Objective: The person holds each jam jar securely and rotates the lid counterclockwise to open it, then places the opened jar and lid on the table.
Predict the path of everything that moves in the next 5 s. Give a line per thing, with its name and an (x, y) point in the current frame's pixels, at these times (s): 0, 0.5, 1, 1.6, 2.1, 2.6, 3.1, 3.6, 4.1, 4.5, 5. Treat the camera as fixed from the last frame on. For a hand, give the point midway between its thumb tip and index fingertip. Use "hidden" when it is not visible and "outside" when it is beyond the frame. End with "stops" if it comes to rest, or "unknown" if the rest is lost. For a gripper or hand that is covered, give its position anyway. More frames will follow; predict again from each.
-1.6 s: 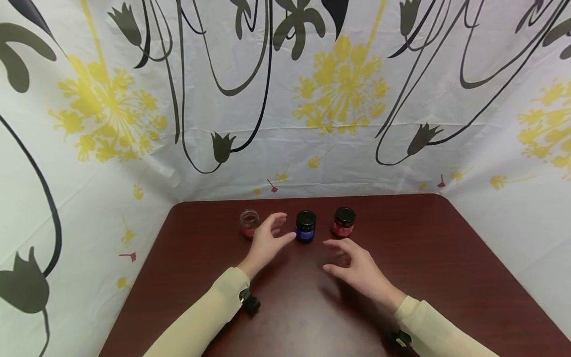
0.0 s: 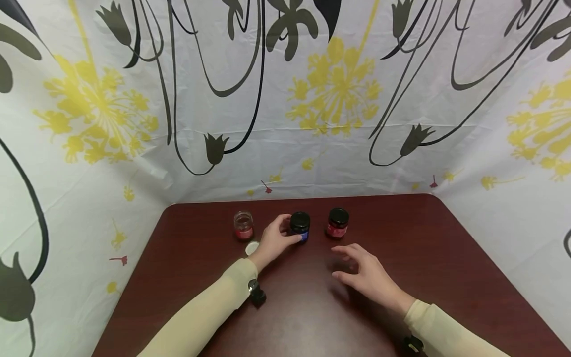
jam jar with blue label: (300, 230) (300, 230) (300, 229) (298, 229) (294, 231) (289, 234) (286, 238) (282, 242) (279, 248) stops
black jar lid with white underside: (300, 219) (300, 219) (300, 219) (300, 219) (296, 221) (291, 224) (288, 228) (284, 233) (283, 238) stops
left hand: (303, 226) (307, 225) (308, 227) (308, 228) (304, 229) (300, 232) (297, 236) (292, 241) (289, 246) stops
right hand: (337, 262) (339, 261) (338, 262) (338, 261) (335, 261) (332, 260) (332, 258) (328, 255) (324, 251) (322, 247) (317, 240)

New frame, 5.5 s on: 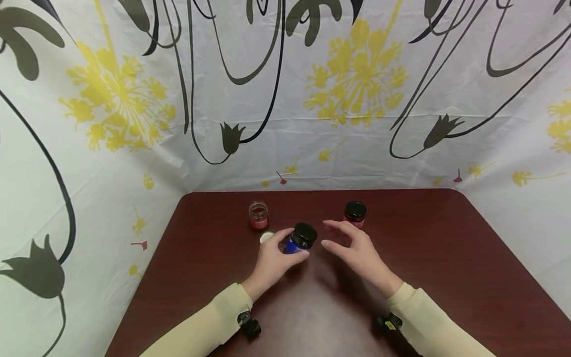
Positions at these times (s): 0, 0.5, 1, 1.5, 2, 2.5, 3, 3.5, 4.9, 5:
jam jar with blue label: (300, 242) (304, 242) (305, 244) (307, 246) (308, 249) (309, 251) stops
black jar lid with white underside: (305, 233) (311, 235) (313, 237) (316, 239) (317, 242) (317, 245) (316, 246) (315, 244) (317, 247) (318, 247)
left hand: (308, 241) (313, 242) (315, 245) (317, 247) (320, 251) (320, 253) stops
right hand: (329, 233) (323, 235) (320, 238) (319, 241) (319, 245) stops

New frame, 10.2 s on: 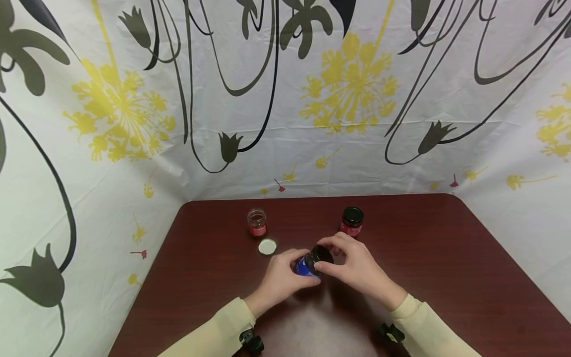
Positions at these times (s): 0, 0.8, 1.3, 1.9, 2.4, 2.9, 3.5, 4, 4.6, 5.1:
jam jar with blue label: (308, 264) (306, 260) (306, 255) (304, 248) (304, 242) (301, 236) (298, 229) (296, 226) (292, 221) (290, 219)
black jar lid with white underside: (322, 257) (325, 256) (330, 257) (332, 260) (333, 265) (332, 268) (331, 268) (332, 269) (332, 274) (331, 274)
left hand: (322, 266) (319, 261) (316, 255) (315, 249) (313, 242) (308, 236) (305, 230) (304, 226) (300, 222) (298, 219)
right hand: (322, 256) (325, 255) (329, 257) (332, 261) (334, 267) (333, 269) (334, 269) (335, 271) stops

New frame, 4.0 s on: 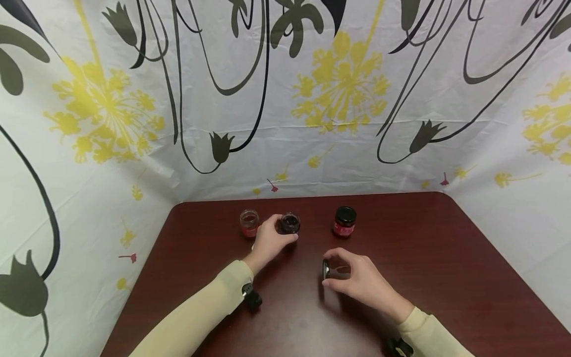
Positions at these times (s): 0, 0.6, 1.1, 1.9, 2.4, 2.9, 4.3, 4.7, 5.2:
black jar lid with white underside: (326, 270) (325, 274) (324, 274) (323, 275) (322, 277) (321, 277) (315, 267) (312, 266) (306, 262)
left hand: (297, 226) (294, 222) (291, 220) (290, 219) (290, 220) (289, 219) (285, 230) (288, 233) (285, 237)
right hand: (328, 271) (328, 274) (328, 275) (326, 276) (326, 278) (325, 277) (320, 267) (316, 264) (311, 260)

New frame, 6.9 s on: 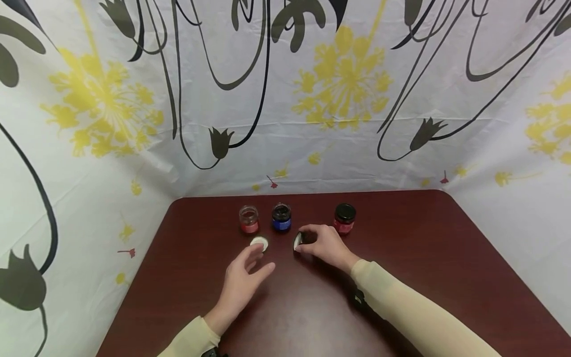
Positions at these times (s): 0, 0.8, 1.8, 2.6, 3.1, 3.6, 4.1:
left hand: (274, 254) (274, 256) (275, 256) (272, 258) (272, 255) (279, 250) (288, 245)
right hand: (303, 239) (296, 237) (297, 239) (297, 241) (300, 242) (307, 245) (315, 248)

